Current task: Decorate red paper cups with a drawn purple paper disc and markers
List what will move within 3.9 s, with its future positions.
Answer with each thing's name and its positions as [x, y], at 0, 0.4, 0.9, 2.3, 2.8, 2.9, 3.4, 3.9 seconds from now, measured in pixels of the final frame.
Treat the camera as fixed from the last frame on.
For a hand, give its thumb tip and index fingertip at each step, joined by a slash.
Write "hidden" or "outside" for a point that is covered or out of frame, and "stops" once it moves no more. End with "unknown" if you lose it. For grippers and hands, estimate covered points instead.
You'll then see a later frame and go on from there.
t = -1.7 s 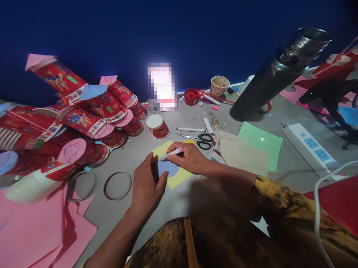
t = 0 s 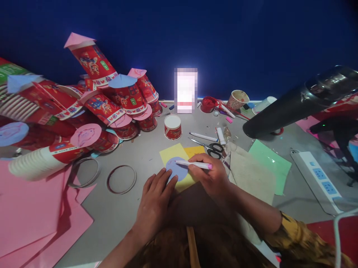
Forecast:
white marker with pink end: [195, 165] [193, 163] [188, 165] [191, 170] [195, 168] [193, 169] [198, 164] [207, 154]
right hand: [189, 165]/[186, 165] [188, 164]/[185, 164] [182, 165]/[180, 164] [185, 171]/[183, 170] [190, 168]/[188, 168] [189, 169]/[186, 169] [194, 164]/[192, 165] [203, 155]/[199, 152]

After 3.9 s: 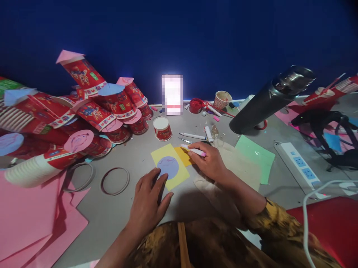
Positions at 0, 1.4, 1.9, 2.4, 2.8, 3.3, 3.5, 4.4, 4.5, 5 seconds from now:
white marker with pink end: [194, 150] hidden hidden hidden [195, 160] stops
white marker with blue end: [193, 136] [189, 154] [180, 162] [177, 164] [177, 165] [177, 165] [177, 165] [197, 151] [203, 150] [200, 147]
right hand: [191, 152]/[187, 150] [188, 155]/[190, 154] [173, 163]/[175, 163] [170, 165]/[169, 165] [169, 166]/[169, 166] [169, 166]/[168, 166] [169, 165]/[168, 166] [188, 151]/[190, 151] [193, 151]/[194, 150] [195, 148]/[194, 148]

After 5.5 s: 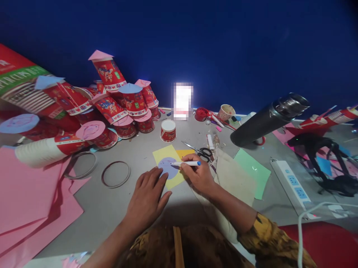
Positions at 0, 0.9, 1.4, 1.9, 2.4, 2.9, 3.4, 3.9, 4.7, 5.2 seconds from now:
white marker with blue end: [187, 164] [198, 158] stops
white marker with red tip: [217, 120] [217, 120] [217, 120] [214, 117] [233, 110] [188, 155] [180, 168] stops
right hand: [182, 164]/[181, 163] [215, 137]/[212, 135] [223, 125]/[222, 122] [220, 122]/[220, 119] [239, 119]/[234, 117] [188, 155]/[185, 154] [177, 170]/[174, 170] stops

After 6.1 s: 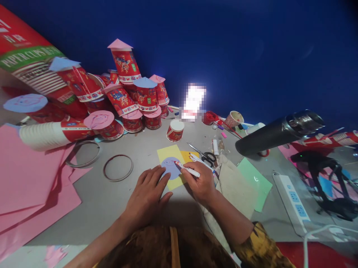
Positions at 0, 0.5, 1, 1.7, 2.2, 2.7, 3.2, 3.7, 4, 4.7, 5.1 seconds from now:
white marker with red tip: [188, 169] [186, 170] [188, 170] [190, 169] [182, 172] [183, 172] [183, 172] [189, 169] [188, 170] [188, 170] [194, 165]
right hand: [182, 169]/[181, 168] [181, 169]/[179, 169] [183, 168]/[181, 169] [185, 167]/[184, 169] [176, 172]/[175, 171] [177, 172]/[176, 171] [177, 172]/[176, 171] [184, 168]/[182, 169] [182, 169]/[180, 170] [183, 169]/[181, 170] [191, 164]/[188, 164]

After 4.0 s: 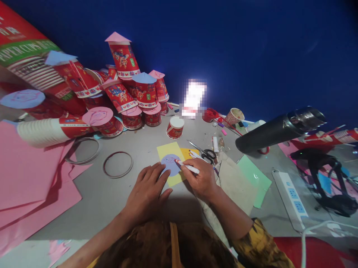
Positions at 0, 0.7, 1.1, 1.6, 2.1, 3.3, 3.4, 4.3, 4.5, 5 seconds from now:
purple paper disc: [171, 165] [171, 165] [171, 165] [171, 165] [172, 164] [186, 154] [185, 155] [173, 153] [172, 153] [175, 155]
white marker with red tip: [187, 167] [188, 167] [194, 162] [198, 158] [204, 146] [206, 143] [201, 147] [202, 154] [206, 156] [203, 156]
left hand: [167, 185]/[171, 172] [167, 185]/[171, 172] [167, 185]/[170, 173] [164, 177]/[161, 160] [169, 171]/[163, 157] [191, 163]/[189, 155] [189, 165]/[189, 157] [184, 153]/[179, 149] [183, 154]/[178, 150] [185, 157]/[181, 152]
right hand: [182, 166]/[180, 167] [182, 166]/[180, 167] [190, 161]/[187, 161] [195, 157]/[190, 154] [208, 149]/[200, 147] [204, 150]/[199, 153] [199, 152]/[197, 158] [200, 161]/[197, 152] [203, 157]/[199, 155] [200, 158]/[196, 154]

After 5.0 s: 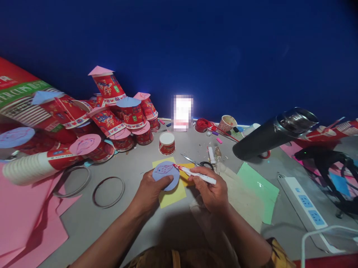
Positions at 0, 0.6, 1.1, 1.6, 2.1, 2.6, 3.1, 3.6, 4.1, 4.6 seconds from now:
purple paper disc: [166, 176] [166, 176] [167, 177] [169, 179] [172, 181] stops
white marker with red tip: [196, 174] [202, 170] [200, 174] [197, 180] [190, 186] [192, 184] [192, 184] [190, 186] [193, 184] [193, 185]
left hand: [177, 176]/[174, 170] [177, 177]/[174, 171] [178, 177]/[175, 171] [178, 180]/[176, 173] [180, 185]/[180, 180] stops
right hand: [193, 176]/[188, 172] [198, 172]/[194, 168] [198, 175]/[193, 172] [195, 180]/[190, 178] [188, 186]/[182, 184] [190, 184]/[183, 182] [189, 185]/[182, 181] [188, 186]/[181, 183] [189, 184]/[182, 182] [190, 184]/[184, 182]

